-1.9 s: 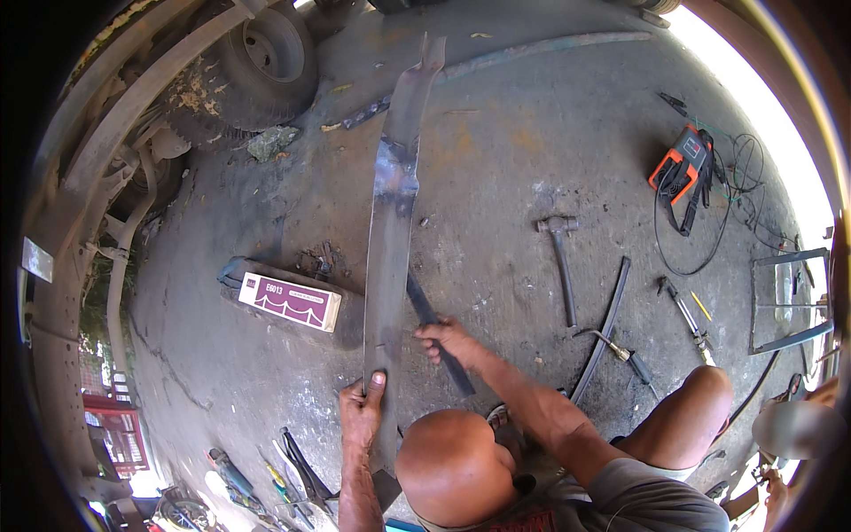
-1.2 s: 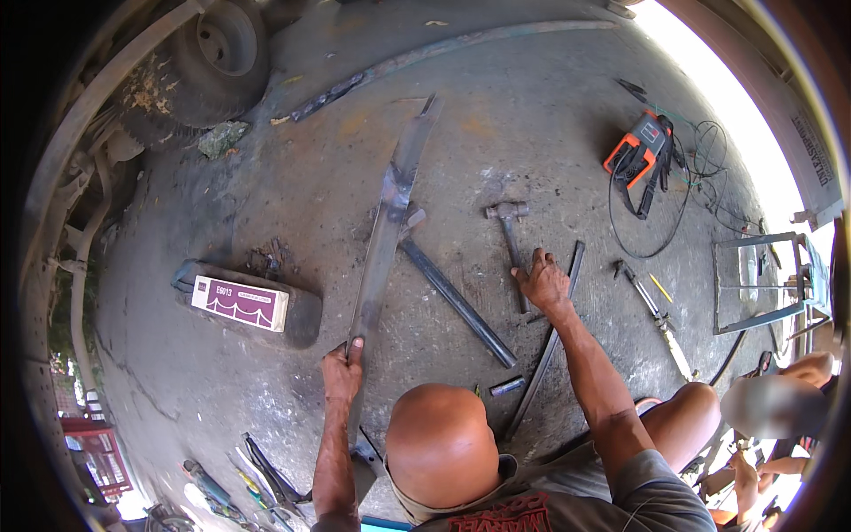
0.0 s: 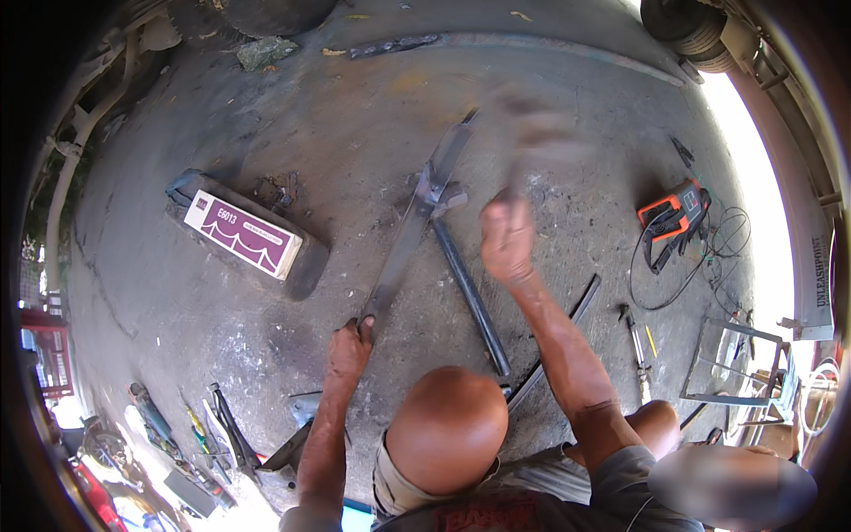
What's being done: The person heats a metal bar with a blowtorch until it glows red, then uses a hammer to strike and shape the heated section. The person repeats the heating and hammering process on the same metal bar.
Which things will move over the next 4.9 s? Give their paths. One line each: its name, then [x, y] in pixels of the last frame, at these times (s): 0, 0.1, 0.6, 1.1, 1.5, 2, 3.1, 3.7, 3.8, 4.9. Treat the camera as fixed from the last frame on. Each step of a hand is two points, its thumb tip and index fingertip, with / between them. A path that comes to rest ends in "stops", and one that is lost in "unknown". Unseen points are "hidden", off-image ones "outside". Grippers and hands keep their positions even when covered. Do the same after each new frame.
long flat metal bar: [407, 237] [403, 232] [407, 241] [386, 225] [409, 237] [399, 229] [398, 233] [393, 237] [396, 235] [392, 252]
small metal-handled hammer: [519, 173] [446, 212] [605, 61] [446, 186] [619, 67] [491, 178] [497, 149] [475, 142] [442, 222] [448, 225]
left hand: [370, 320]/[359, 330] [366, 313]/[356, 325] [368, 317]/[358, 331] [357, 303]/[351, 318] [369, 318]/[360, 333] [366, 306]/[358, 320] [370, 317]/[360, 333] [364, 323]/[355, 338] [368, 322]/[358, 338] [359, 338]/[347, 349]
right hand: [490, 199]/[489, 201] [457, 237]/[468, 252] [589, 138]/[550, 157] [463, 214]/[475, 233] [604, 121]/[555, 142] [492, 214]/[495, 239] [471, 188]/[472, 188] [465, 194]/[463, 203] [448, 242]/[454, 252] [459, 243]/[468, 256]

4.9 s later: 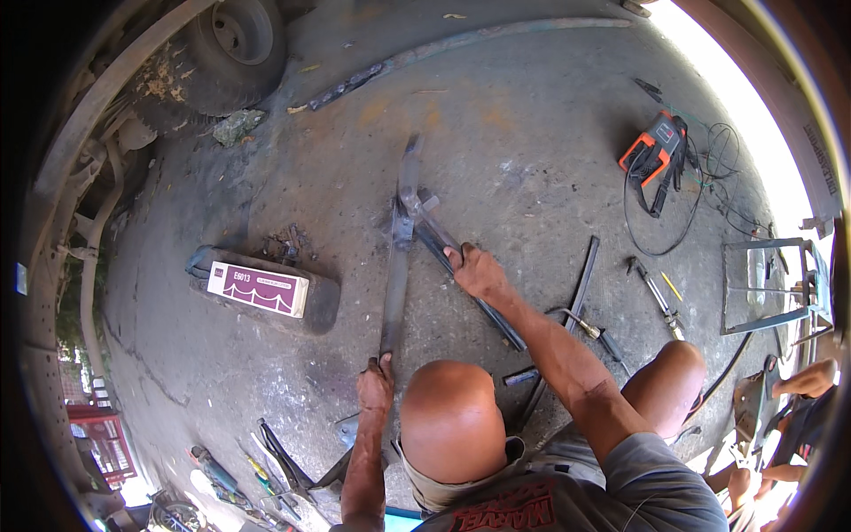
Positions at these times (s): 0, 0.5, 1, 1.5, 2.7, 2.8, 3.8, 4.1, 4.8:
long flat metal bar: [398, 270] [400, 270] [417, 247] [448, 235] [461, 227] [466, 229] [440, 246] [431, 245] [440, 245]
small metal-handled hammer: [435, 231] [455, 214] [541, 247] [547, 261] [541, 266] [539, 266] [540, 268] [536, 265] [531, 274]
left hand: [385, 354]/[379, 368] [387, 354]/[381, 363] [405, 298]/[413, 321] [419, 241]/[444, 262] [415, 214]/[469, 245] [432, 205]/[478, 240] [430, 241]/[439, 265] [425, 275]/[426, 285] [427, 296]/[447, 306]
right hand: [448, 245]/[463, 255] [472, 228]/[480, 250] [546, 259]/[542, 285] [544, 275]/[540, 297] [526, 280]/[521, 297] [528, 280]/[525, 299] [530, 283]/[528, 300] [522, 289]/[520, 305] [513, 307]/[521, 320]

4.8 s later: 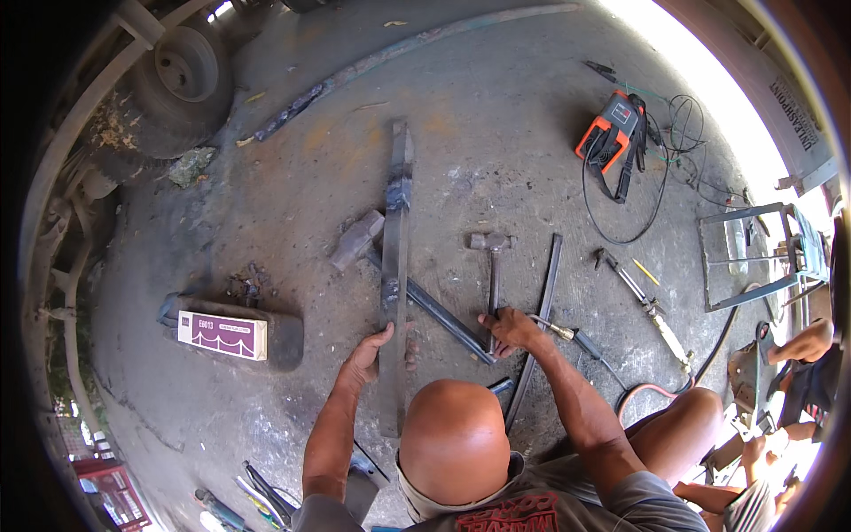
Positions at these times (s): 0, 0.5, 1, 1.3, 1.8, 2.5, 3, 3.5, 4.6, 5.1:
long flat metal bar: [395, 266] [398, 263] [398, 262] [414, 263] stops
brass cutting torch: [649, 306] [649, 306] [649, 306] [651, 312] [653, 312] [634, 260] outside [503, 48] [597, 77] [553, 88]
small purple lighter: [500, 386] [500, 386] [500, 386] [500, 386] [500, 386] [487, 368] [486, 136] [503, 60] [506, 260] [485, 251]
left hand: [389, 319]/[413, 326] [395, 319]/[425, 334] [400, 329]/[403, 334] [389, 331]/[377, 330] [419, 332]/[402, 317] [488, 375]/[486, 359] [515, 126]/[494, 138] [508, 7]/[526, 45] [541, 255]/[530, 257] [510, 239]/[500, 270]
right hand: [480, 319]/[491, 330] [555, 257]/[582, 276] [662, 340]/[676, 318] [658, 342]/[664, 332] [658, 354]/[664, 352] [643, 323]/[647, 319] [572, 51]/[567, 72] [563, 134]/[516, 112] [675, 136]/[578, 138] [650, 138]/[543, 155]

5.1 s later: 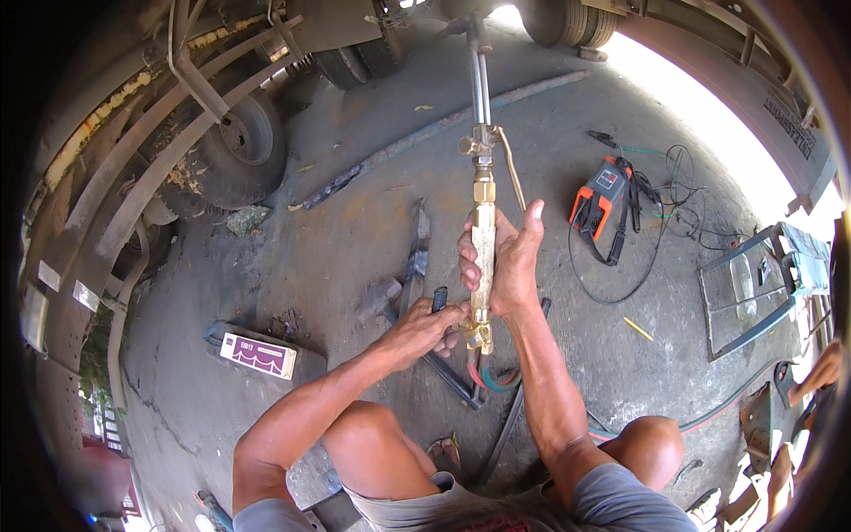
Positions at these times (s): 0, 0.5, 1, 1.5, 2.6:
brass cutting torch: [484, 180] [418, 226] [416, 232] [428, 221] [492, 197]
small purple lighter: [439, 302] [323, 141] [333, 123] hidden [444, 313]
left hand: [461, 294]/[461, 320] [331, 154]/[323, 155] [348, 115]/[330, 146] [404, 204]/[394, 227] [469, 305]/[468, 298]
right hand: [550, 203]/[472, 231] [483, 237]/[421, 278] [474, 243]/[417, 283] [494, 229]/[432, 268] [543, 206]/[485, 234]

